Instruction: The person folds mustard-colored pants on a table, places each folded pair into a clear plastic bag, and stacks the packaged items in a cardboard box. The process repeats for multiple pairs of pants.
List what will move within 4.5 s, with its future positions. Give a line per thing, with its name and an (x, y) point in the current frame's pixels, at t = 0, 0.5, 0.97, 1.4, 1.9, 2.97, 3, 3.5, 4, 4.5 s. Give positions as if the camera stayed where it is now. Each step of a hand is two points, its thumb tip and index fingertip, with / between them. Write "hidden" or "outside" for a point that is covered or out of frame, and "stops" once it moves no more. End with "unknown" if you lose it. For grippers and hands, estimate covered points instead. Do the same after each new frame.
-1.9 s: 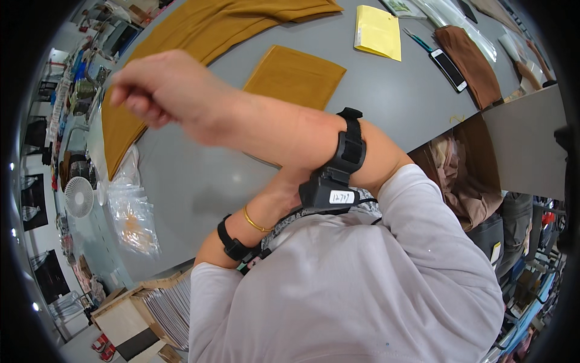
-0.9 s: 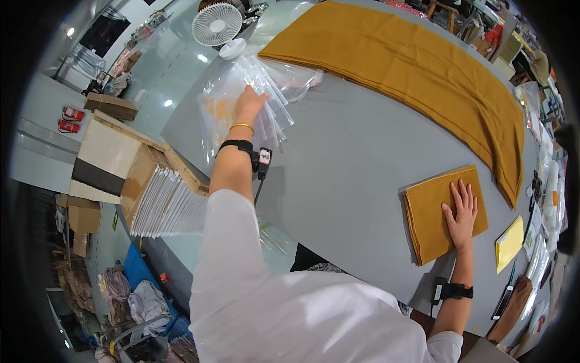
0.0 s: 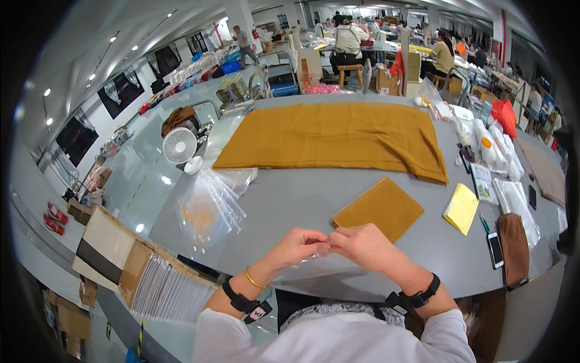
mustard-colored pants: (381, 211) (381, 211) (381, 211) (381, 211) (376, 222) (361, 240) (360, 238) (338, 221) stops
clear plastic zip bag: (313, 268) (331, 281) (297, 273) (352, 291) (326, 187) (341, 208) (339, 208) (334, 215) stops
left hand: (327, 244)/(331, 244) (276, 240)/(276, 240) (249, 246)/(265, 222) (282, 275)/(281, 278) (338, 215)/(328, 202) (329, 239)/(340, 223) (333, 241)/(345, 225) (357, 294)/(360, 270) (344, 285)/(349, 266) (313, 265)/(315, 260)
right hand: (334, 251)/(335, 243) (337, 264)/(341, 260) (327, 267)/(329, 266) (364, 258)/(362, 252) (379, 210)/(384, 189) (350, 250)/(348, 241) (345, 249)/(344, 238) (356, 245)/(346, 236) (334, 247)/(324, 231) (348, 266)/(341, 251)

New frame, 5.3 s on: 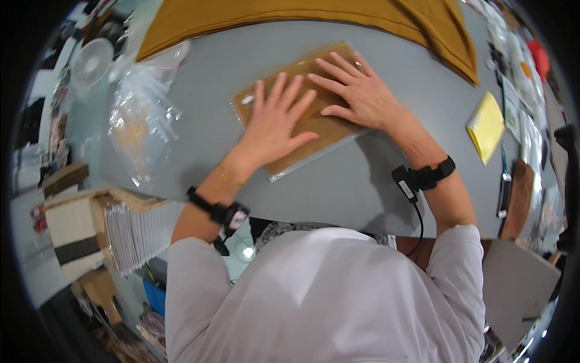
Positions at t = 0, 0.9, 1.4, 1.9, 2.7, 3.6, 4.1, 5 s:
mustard-colored pants: (304, 109) (151, 249) (75, 287) (100, 235) hidden hidden hidden hidden
clear plastic zip bag: (304, 109) (153, 246) (75, 282) (101, 234) hidden hidden hidden hidden
mustard-colored pants: (317, 9) (317, 9) (317, 9) (317, 9) outside (332, 119) (383, 102) (395, 152)
left hand: (311, 136)/(308, 97) (159, 259)/(158, 235) (74, 277)/(75, 271) (113, 211)/(102, 200) (263, 42)/(270, 51) (138, 93)/(133, 92) (444, 146)/(445, 140) (351, 41)/(369, 39)
right hand: (329, 112)/(320, 75) (231, 171)/(216, 152) (267, 151)/(249, 135) (259, 162)/(240, 143) (459, 48)/(457, 40) (458, 135)/(455, 136) (457, 134)/(461, 137) (462, 239)/(463, 236)

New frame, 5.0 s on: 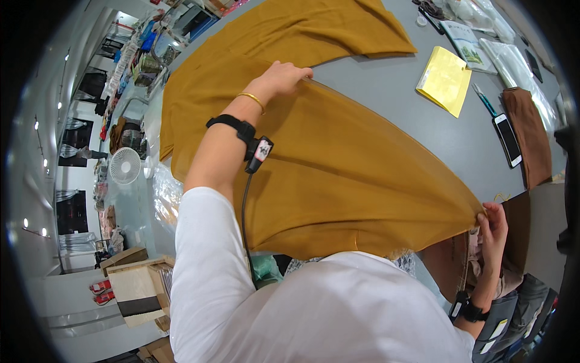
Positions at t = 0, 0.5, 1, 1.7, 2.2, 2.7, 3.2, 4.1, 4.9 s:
mustard-colored pants: (326, 168) (284, 194) (292, 187) (289, 184) (270, 188) (219, 140) (213, 135) (225, 171) (268, 185)
left hand: (296, 90)/(310, 79) (282, 231)/(284, 226) (292, 128)/(283, 127) (286, 114)/(283, 116) (274, 145)/(266, 143) (73, 204)/(68, 193) (91, 192)/(87, 177) (242, 277)/(237, 267) (226, 225)/(229, 210)
right hand: (482, 213)/(482, 209) (510, 190)/(507, 187) (325, 121)/(322, 121) (332, 126)/(327, 128) (307, 127)/(303, 129) unknown

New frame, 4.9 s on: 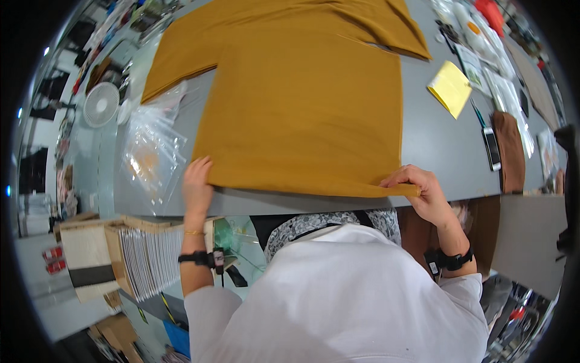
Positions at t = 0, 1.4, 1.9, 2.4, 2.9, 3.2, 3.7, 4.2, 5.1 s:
mustard-colored pants: (304, 123) (315, 93) (348, 129) (294, 129) (327, 116) (327, 116) (327, 116) (333, 118) (361, 140)
clear plastic zip bag: (152, 156) (152, 156) (152, 156) (152, 156) (149, 157) (144, 161) (238, 175) (223, 155) (286, 108)
left hand: (208, 181)/(215, 164) (201, 103)/(196, 95) (271, 143)/(263, 125) (262, 130)/(261, 121) (155, 139)/(151, 141) (149, 141)/(147, 141) (241, 160)/(241, 156) (221, 142)/(224, 135) (307, 146)/(312, 134)
right hand: (406, 193)/(394, 188) (389, 69)/(400, 73) (437, 96)/(433, 93) (318, 132)/(319, 110) (270, 164)/(259, 131) (313, 147)/(294, 123) (304, 155)/(307, 148) (345, 135)/(341, 111) (350, 138)/(347, 120)

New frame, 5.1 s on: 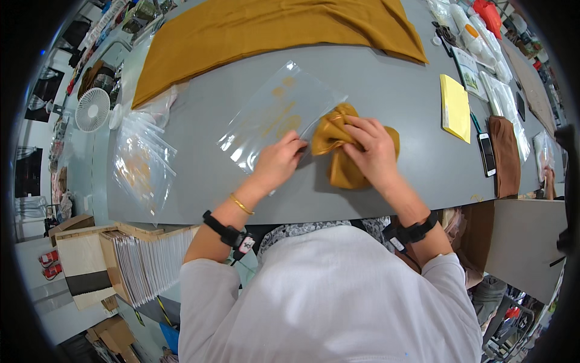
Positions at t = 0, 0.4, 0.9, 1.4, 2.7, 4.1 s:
mustard-colored pants: (353, 147) (321, 141) (287, 118) (278, 113) (197, 170) hidden
clear plastic zip bag: (276, 116) (283, 107) (282, 112) (273, 112) (168, 186) hidden
mustard-colored pants: (267, 23) (267, 23) (267, 23) (267, 23) (267, 23) (287, 18)
left hand: (298, 153)/(303, 141) (284, 142)/(302, 120) (331, 196)/(321, 160) (298, 194)/(297, 173) (260, 161)/(254, 133) (200, 109)/(210, 114)
right hand: (341, 145)/(339, 127) (298, 149)/(298, 125) (301, 151)/(293, 128) (293, 155)/(277, 137) (303, 122)/(283, 115) (395, 45)/(392, 41)

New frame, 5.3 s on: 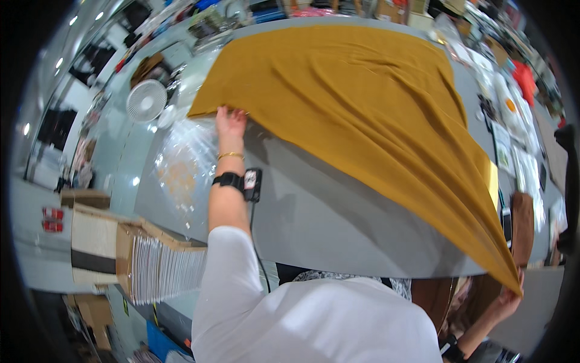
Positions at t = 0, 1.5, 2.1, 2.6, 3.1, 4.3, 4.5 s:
mustard-colored pants: (362, 118) (370, 144) (422, 78) (371, 119) outside (350, 190) (351, 197)
left hand: (219, 105)/(230, 106) (365, 162)/(356, 138) (166, 113)/(171, 98) (206, 27)/(208, 16) unknown
right hand: (521, 286)/(523, 273) (363, 84)/(362, 85) unknown

